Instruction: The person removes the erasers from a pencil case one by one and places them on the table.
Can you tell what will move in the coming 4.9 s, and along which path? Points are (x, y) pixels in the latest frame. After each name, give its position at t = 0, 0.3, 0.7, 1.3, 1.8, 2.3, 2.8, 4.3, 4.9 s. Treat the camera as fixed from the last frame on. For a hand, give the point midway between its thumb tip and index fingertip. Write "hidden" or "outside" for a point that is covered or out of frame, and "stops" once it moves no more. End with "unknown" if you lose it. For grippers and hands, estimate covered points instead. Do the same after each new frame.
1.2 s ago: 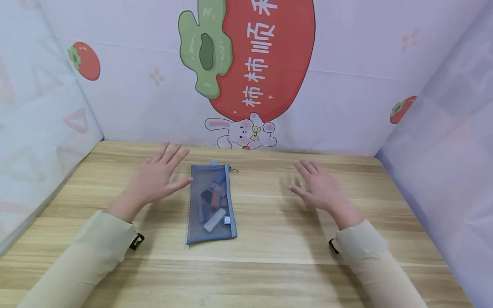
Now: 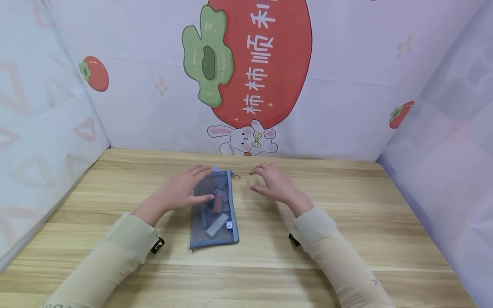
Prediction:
left hand: (212, 184) (217, 186) (220, 187) (221, 190) (220, 192) (220, 193) stops
right hand: (250, 182) (246, 179) (240, 177) (235, 177) (234, 178) (234, 177) (234, 178) (237, 184) (240, 192)

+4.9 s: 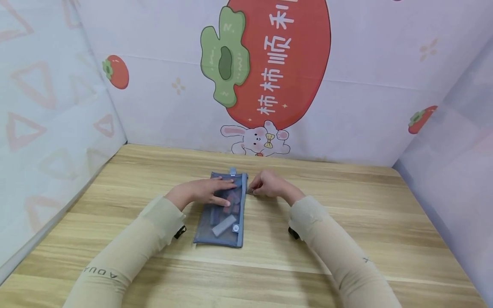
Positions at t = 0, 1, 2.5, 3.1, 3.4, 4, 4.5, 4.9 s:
right hand: (251, 192) (250, 199) (248, 217) (248, 225) (248, 229) (249, 236) (249, 242) (250, 245)

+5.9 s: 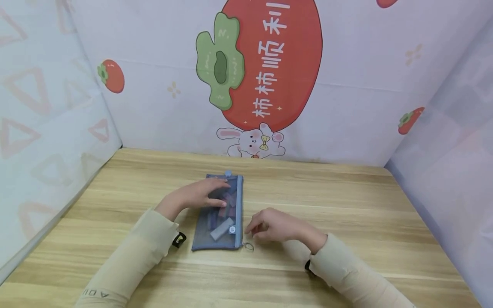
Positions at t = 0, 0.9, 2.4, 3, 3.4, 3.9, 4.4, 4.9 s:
left hand: (227, 197) (241, 221) (233, 215) (227, 211) (224, 210) (222, 199) (219, 194) (214, 195)
right hand: (250, 237) (246, 199) (238, 198) (235, 192) (232, 198) (238, 200) (247, 204) (250, 207)

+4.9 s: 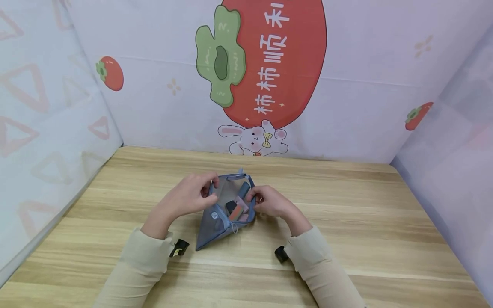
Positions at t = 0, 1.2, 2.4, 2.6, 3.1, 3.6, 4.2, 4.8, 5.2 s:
right hand: (252, 206) (240, 204) (229, 217) stops

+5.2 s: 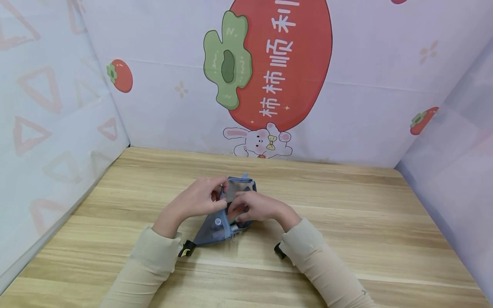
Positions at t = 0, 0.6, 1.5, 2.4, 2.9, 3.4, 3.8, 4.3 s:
orange and green eraser: (236, 213) (239, 212) (250, 207) (266, 198) (272, 194) (280, 190) (290, 186) (299, 183)
right hand: (232, 219) (236, 218) (246, 211) (261, 201) (269, 197) (277, 193) (287, 190) (297, 186)

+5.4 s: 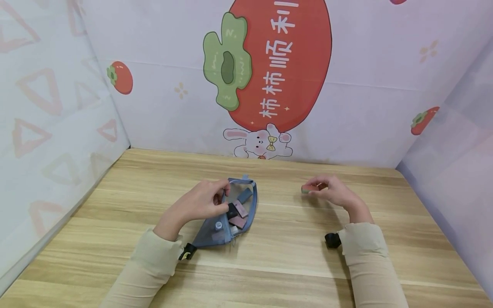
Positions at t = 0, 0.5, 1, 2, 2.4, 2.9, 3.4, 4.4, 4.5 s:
orange and green eraser: (310, 188) (307, 194) (305, 197) (304, 199) (304, 199) (303, 200) (303, 200) hidden hidden
right hand: (308, 191) (305, 197) (304, 199) (303, 202) (304, 200) (300, 195) (292, 194) (266, 202) (264, 203)

